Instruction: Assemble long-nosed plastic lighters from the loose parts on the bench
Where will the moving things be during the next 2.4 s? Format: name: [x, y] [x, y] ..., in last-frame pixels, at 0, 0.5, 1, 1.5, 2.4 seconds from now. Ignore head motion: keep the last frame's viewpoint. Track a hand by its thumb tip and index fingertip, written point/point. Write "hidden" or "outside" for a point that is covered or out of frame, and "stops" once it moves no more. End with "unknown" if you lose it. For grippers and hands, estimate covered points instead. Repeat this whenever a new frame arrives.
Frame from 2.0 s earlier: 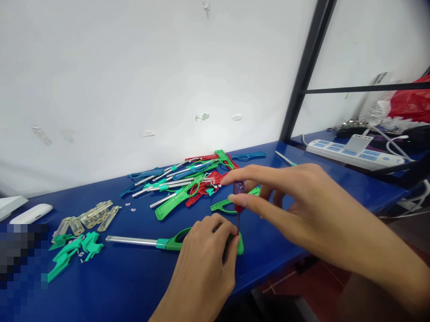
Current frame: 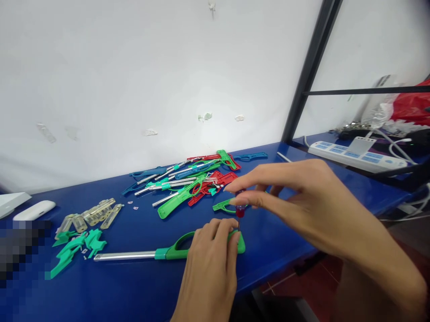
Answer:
left hand: [233, 233]/[243, 234] [231, 232]/[240, 236] [231, 233]/[241, 241] [232, 236]/[243, 238] [232, 236]/[241, 244]
right hand: [233, 196]/[227, 202] [240, 195]/[223, 197] [226, 203]/[232, 200] [220, 213]/[247, 212] [228, 204]/[237, 207]

